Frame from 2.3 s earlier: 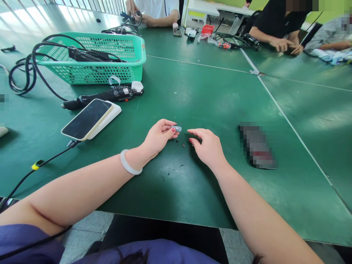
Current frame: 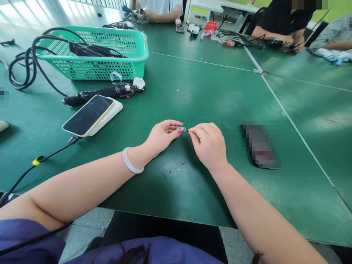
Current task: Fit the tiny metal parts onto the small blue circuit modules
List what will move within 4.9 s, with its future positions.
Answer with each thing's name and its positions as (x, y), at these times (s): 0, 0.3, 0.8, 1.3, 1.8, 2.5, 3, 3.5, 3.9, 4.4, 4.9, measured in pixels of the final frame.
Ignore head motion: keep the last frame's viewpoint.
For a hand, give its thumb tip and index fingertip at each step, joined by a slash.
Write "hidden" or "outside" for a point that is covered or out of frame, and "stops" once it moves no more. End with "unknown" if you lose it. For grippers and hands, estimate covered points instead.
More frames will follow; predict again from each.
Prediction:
small blue circuit module: (181, 129) (181, 131) (181, 130) (183, 132) (186, 136) (185, 136) (184, 133) (160, 134) (101, 149) hidden hidden
tiny silver metal clip: hidden hidden (196, 142) (192, 140) (193, 136) (187, 136) (186, 134) (146, 141) (108, 147) hidden hidden
left hand: (184, 130)/(183, 126) (185, 133)/(184, 128) (182, 130)/(183, 125) (184, 135)/(185, 128) (185, 139)/(187, 133) (185, 139)/(187, 133) (185, 134)/(186, 127) (162, 136)/(164, 133) (106, 149)/(105, 145) unknown
right hand: (192, 132)/(188, 133) (190, 134)/(187, 137) (198, 136)/(198, 139) (197, 140)/(195, 141) (201, 133)/(196, 138) (192, 136)/(189, 135) (185, 137)/(186, 136) (191, 136)/(192, 132) (193, 135)/(192, 128) (193, 133)/(190, 128) (191, 135)/(187, 130)

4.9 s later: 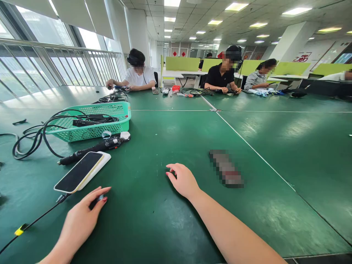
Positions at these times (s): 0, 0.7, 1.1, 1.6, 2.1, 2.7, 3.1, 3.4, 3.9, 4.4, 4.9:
small blue circuit module: hidden (159, 169) (157, 167) (158, 165) (163, 169) (165, 171) (165, 171) (164, 171) (161, 167) (164, 170) (165, 174)
right hand: (168, 172)/(166, 168) (174, 175)/(168, 171) (174, 172)/(167, 172) (166, 175)/(164, 177) (168, 167)/(169, 166) (164, 169)/(168, 169) (164, 168)/(168, 170) (165, 169)/(168, 170) (178, 174)/(176, 178) (177, 170)/(171, 172) (169, 172)/(163, 173)

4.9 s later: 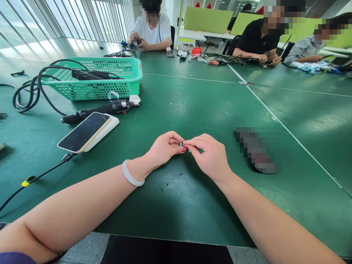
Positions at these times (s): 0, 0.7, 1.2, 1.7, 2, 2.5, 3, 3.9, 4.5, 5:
small blue circuit module: (182, 145) (176, 135) (181, 141) (175, 134) (176, 135) (183, 141) (186, 147) (187, 149) (179, 137) (181, 141)
tiny copper contact: (174, 152) (174, 152) (174, 152) (174, 152) (175, 153) (190, 142) (188, 146) hidden hidden hidden
left hand: (186, 150)/(182, 143) (176, 136)/(173, 131) (186, 142)/(180, 139) (176, 134)/(173, 132) (176, 135)/(173, 132) (184, 141)/(182, 137) (192, 147)/(189, 144) (191, 148)/(190, 145) (178, 138)/(180, 134) (183, 143)/(181, 137)
right hand: (189, 144)/(181, 144) (184, 146)/(182, 150) (187, 142)/(185, 144) (185, 146)/(180, 145) (176, 152)/(175, 155) (194, 139)/(188, 145) (195, 142)/(187, 151) (197, 143)/(188, 152) (195, 148)/(190, 151) (195, 146)/(192, 149)

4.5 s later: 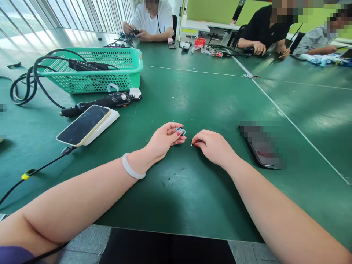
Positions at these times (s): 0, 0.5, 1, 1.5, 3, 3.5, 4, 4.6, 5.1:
small blue circuit module: (180, 131) (183, 135) (184, 136) stops
tiny silver metal clip: (192, 144) (193, 142) (193, 141) (194, 140) (186, 137) stops
left hand: (180, 132)/(182, 128) (185, 137)/(183, 131) (186, 139)/(183, 133) stops
right hand: (197, 142)/(192, 145) (197, 141)/(194, 144) (198, 139)/(193, 140) (200, 137)/(197, 142) (191, 138)/(186, 138) (192, 145)/(190, 145) (191, 140)/(192, 144) (192, 138)/(195, 145) (189, 137)/(191, 139)

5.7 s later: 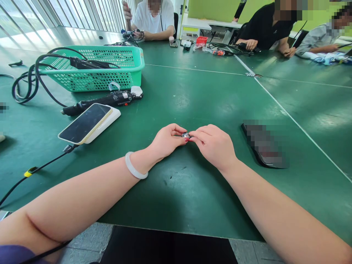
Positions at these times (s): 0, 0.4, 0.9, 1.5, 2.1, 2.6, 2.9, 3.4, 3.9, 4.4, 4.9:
small blue circuit module: (186, 136) (186, 134) (170, 133) (99, 151) (93, 149) hidden hidden hidden hidden hidden hidden
small blue circuit module: hidden hidden hidden hidden hidden hidden (159, 141) (177, 130) (177, 132) (181, 135) (184, 137)
tiny silver metal clip: (187, 136) (187, 133) (172, 133) (108, 152) (106, 151) hidden hidden hidden hidden hidden hidden
left hand: (187, 141)/(186, 133) (189, 138)/(188, 130) (176, 137)/(177, 131) (108, 150)/(115, 149) (98, 150)/(94, 147) unknown
right hand: (192, 135)/(190, 135) (191, 134)/(190, 135) (185, 137)/(188, 130) (191, 138)/(193, 130) (193, 138)/(191, 133) (193, 137)/(189, 135) (192, 137)/(188, 135) (194, 141)/(189, 133) (190, 137)/(186, 141) (193, 134)/(190, 133) (189, 134)/(191, 137)

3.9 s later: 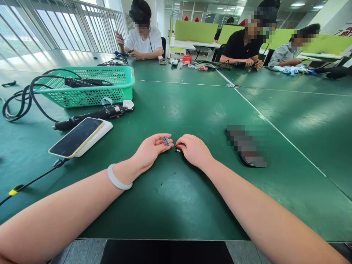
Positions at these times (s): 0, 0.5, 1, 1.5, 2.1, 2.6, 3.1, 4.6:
small blue circuit module: (166, 141) (170, 143) (173, 145) (174, 146) (174, 147) (169, 143) (169, 144) (173, 147)
left hand: (169, 144)/(171, 137) (174, 147)/(174, 138) (176, 150)/(177, 139) (177, 152)/(179, 139) (178, 153)/(179, 138) (174, 147)/(175, 140) (169, 143)/(173, 138) (176, 153)/(174, 145)
right hand: (179, 144)/(176, 148) (180, 141)/(178, 141) (175, 141)/(179, 145) (174, 144)/(178, 147) (173, 144)/(177, 147) (182, 142)/(180, 146) (184, 145)/(182, 149) (181, 144)/(176, 149)

